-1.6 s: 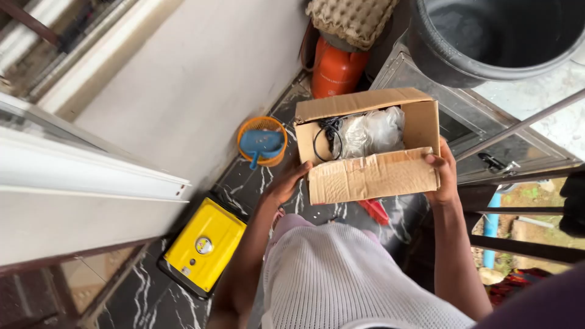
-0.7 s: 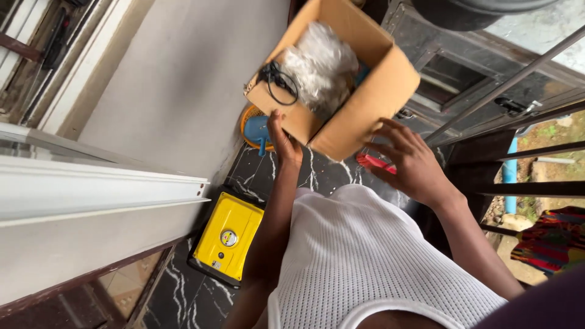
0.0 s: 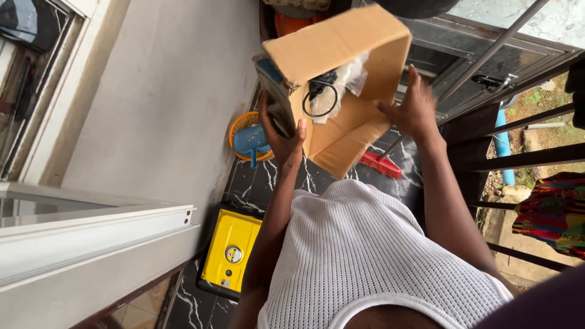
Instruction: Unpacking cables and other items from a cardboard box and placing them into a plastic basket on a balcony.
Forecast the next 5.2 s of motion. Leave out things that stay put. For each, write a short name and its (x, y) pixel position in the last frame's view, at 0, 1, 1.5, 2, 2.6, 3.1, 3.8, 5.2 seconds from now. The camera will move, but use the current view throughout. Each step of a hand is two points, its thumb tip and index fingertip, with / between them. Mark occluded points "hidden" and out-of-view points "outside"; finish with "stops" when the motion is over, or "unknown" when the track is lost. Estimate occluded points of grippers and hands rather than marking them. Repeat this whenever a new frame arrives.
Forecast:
brown cardboard box: (338, 90) (352, 80) (352, 93) (359, 107) (343, 133) (277, 198) (258, 244) (251, 271)
crumpled clear plastic bag: (327, 96) (346, 65) (344, 78) (358, 97) (355, 121) (302, 135) (229, 166) (207, 206)
white plastic bag: (355, 73) (375, 66) (373, 78) (386, 93) (318, 148) (278, 180) (254, 228) (248, 255)
crumpled black plastic bag: (320, 82) (316, 45) (309, 56) (297, 75) (305, 104) (235, 204) (224, 264) (220, 301)
bundled black plastic bag: hidden hidden hidden (320, 84) (324, 115) (255, 190) (238, 244) (234, 273)
blue plastic dustpan: (250, 142) (250, 142) (250, 142) (250, 142) (250, 142) (250, 142) (250, 142) (213, 210)
black USB cable: (320, 99) (313, 63) (298, 68) (280, 79) hidden hidden hidden hidden
white USB cable: hidden hidden hidden hidden hidden (275, 206) (253, 252) (246, 275)
left hand: (302, 119)/(261, 91) (325, 91)/(277, 66) (310, 105)/(282, 85) (295, 123)/(292, 133) (302, 147)/(300, 157) (249, 239)/(251, 241) (237, 289)/(244, 289) (229, 317)/(231, 313)
right hand: (379, 104)/(414, 68) (410, 88)/(410, 76) (411, 86)/(408, 81) (421, 96)/(419, 94) (345, 133)/(364, 98) (326, 128)/(320, 124) (239, 166)/(250, 160) (234, 223)/(235, 225)

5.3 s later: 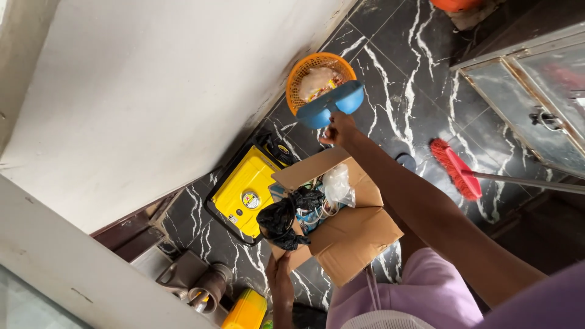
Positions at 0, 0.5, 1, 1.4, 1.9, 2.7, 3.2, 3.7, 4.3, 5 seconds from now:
brown cardboard box: (332, 212) (339, 213) (334, 198) (334, 200) (370, 193) (476, 248) (465, 263) (407, 250) (431, 276) (403, 309)
crumpled clear plastic bag: (316, 82) (316, 82) (316, 82) (371, 91) (436, 150) hidden hidden (525, 250) hidden hidden
white plastic bag: (338, 186) (343, 184) (345, 168) (342, 172) (379, 168) (537, 239) (533, 232) outside hidden hidden
crumpled black plastic bag: (280, 224) (287, 222) (270, 214) (276, 213) (301, 187) (372, 195) (371, 225) (318, 245) outside outside
bundled black plastic bag: (309, 198) (316, 199) (311, 184) (309, 187) (340, 176) (441, 214) (438, 237) (372, 236) (435, 251) (385, 288)
blue plastic dustpan: (331, 104) (430, 97) (451, 88) stops
orange plastic basket: (321, 85) (321, 85) (321, 85) (348, 100) (415, 134) hidden hidden (464, 172) stops
white USB cable: (324, 211) (333, 208) (333, 189) (333, 194) (360, 193) (452, 253) (471, 274) (413, 255) (412, 281) (411, 316)
left hand: (285, 253)/(286, 242) (291, 252)/(291, 245) (288, 234)/(286, 226) (287, 241)/(280, 229) (300, 231)/(301, 219) (345, 246)/(347, 231) (356, 282)/(352, 249) (325, 298)/(310, 268) (349, 296)/(348, 295) (324, 317)/(329, 303)
right hand: (331, 113)/(331, 118) (419, 130)/(413, 139) (399, 101)/(395, 106) (392, 109)/(389, 111) (460, 153)/(465, 149) outside (554, 241)/outside outside outside unknown

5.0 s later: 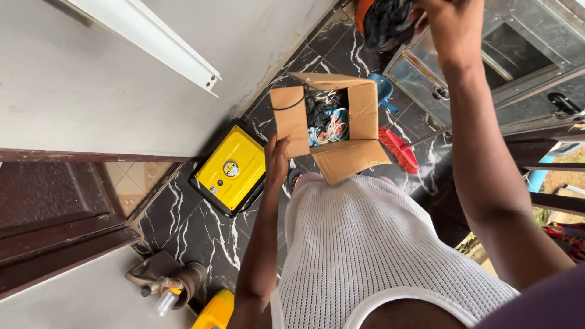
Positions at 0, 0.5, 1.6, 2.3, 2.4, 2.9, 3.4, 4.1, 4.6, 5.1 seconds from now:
brown cardboard box: (331, 123) (307, 125) (347, 116) (344, 113) (346, 113) (346, 111) (346, 112) (342, 114) (340, 115) (323, 117)
crumpled black plastic bag: (388, 23) (366, 61) hidden hidden hidden hidden hidden hidden hidden hidden
bundled black plastic bag: (320, 108) (296, 109) (357, 90) (445, 57) (452, 52) (472, 46) (488, 56) (460, 58) (454, 80) (431, 42)
black USB cable: (294, 101) (272, 111) (309, 95) (316, 90) (318, 87) (319, 85) (319, 85) (316, 88) (314, 88) (293, 94)
white USB cable: (335, 128) (314, 125) (357, 119) (352, 117) (356, 116) (354, 114) (353, 116) (350, 117) (349, 116) (331, 117)
left hand: (287, 138)/(290, 135) (270, 146)/(268, 139) (295, 134)/(296, 128) (293, 125)/(296, 119) (295, 124)/(298, 117) (295, 122)/(298, 117) (296, 122)/(299, 115) (294, 124)/(296, 114) (293, 124)/(294, 116) (277, 133)/(276, 120)
right hand: outside (379, 56)/(382, 50) (363, 101)/(371, 90) (449, 68)/(426, 61) (439, 65)/(433, 60) (465, 59)/(453, 52) (483, 64)/(463, 59) (469, 61)/(476, 52) (462, 95)/(474, 81) (435, 54)/(448, 46)

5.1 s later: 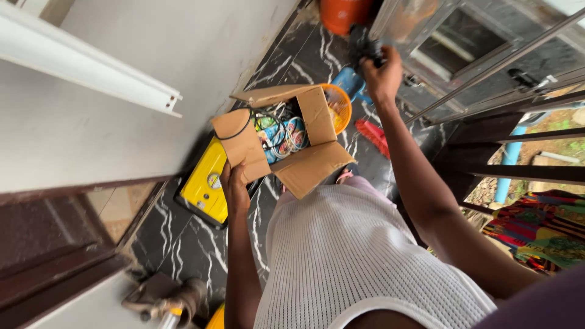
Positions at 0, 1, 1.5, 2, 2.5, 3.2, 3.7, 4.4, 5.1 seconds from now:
brown cardboard box: (283, 139) (316, 103) (313, 97) (315, 90) (313, 97) (325, 112) (324, 128) (314, 99) (328, 97)
black USB cable: (249, 123) (259, 97) (247, 90) (251, 89) (255, 97) (306, 75) (229, 45) (309, 94) (313, 87)
white USB cable: (291, 137) (330, 100) (324, 94) (330, 81) (321, 80) (326, 107) (322, 129) (323, 92) (337, 83)
left hand: (241, 164)/(238, 152) (274, 146)/(265, 143) (280, 139)/(280, 136) (281, 139)/(284, 137) (282, 144)/(286, 141) (287, 149)/(271, 135) (289, 156)/(290, 154) (283, 145)/(287, 143) (284, 147)/(289, 143)
right hand: (373, 59)/(382, 50) (376, 76)/(379, 69) (380, 79)/(381, 72) (340, 90)/(339, 81) (312, 100)/(306, 97) (352, 77)/(340, 81) outside/(340, 1) (371, 102)/(364, 93) (281, 109)/(286, 102)

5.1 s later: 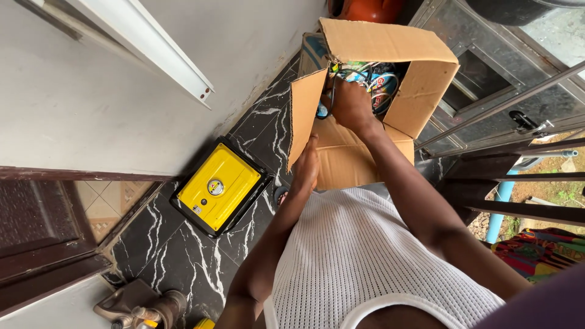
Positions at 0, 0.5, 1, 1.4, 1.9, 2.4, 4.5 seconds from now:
brown cardboard box: (367, 99) (362, 94) (369, 89) (373, 88) (374, 87) (372, 87) (410, 118)
black USB cable: (358, 84) (387, 104) (501, 121) (522, 128) (516, 134) (534, 164) hidden
white USB cable: (380, 88) (356, 89) (374, 84) (378, 83) (382, 83) (387, 81) (424, 116)
left hand: (313, 136)/(318, 135) (313, 130)/(312, 125) (321, 123)/(321, 119) (324, 121)/(323, 118) (325, 120)/(324, 116) (325, 120)/(324, 116) (359, 140)/(360, 136)
right hand: (322, 98)/(328, 93) (381, 96)/(377, 105) (532, 105)/(498, 111) (568, 119)/(520, 132) (578, 110)/(544, 127) outside unknown

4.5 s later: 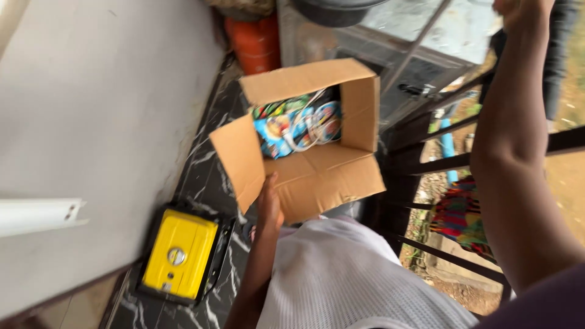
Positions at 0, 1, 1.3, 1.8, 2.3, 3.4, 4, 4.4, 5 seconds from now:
brown cardboard box: (302, 135) (304, 122) (305, 124) (291, 119) (285, 116) (283, 114) (284, 118) (281, 115) (276, 104)
white USB cable: (311, 128) (291, 116) (290, 119) (299, 122) (304, 124) (322, 127) (329, 99) (328, 99) (388, 63)
left hand: (272, 176)/(275, 171) (265, 167)/(266, 159) (264, 165)/(262, 158) (260, 163)/(260, 156) (257, 163)/(256, 155) (255, 160)/(254, 153) (255, 160)/(255, 154) (252, 160)/(254, 154) (250, 157)/(254, 150)

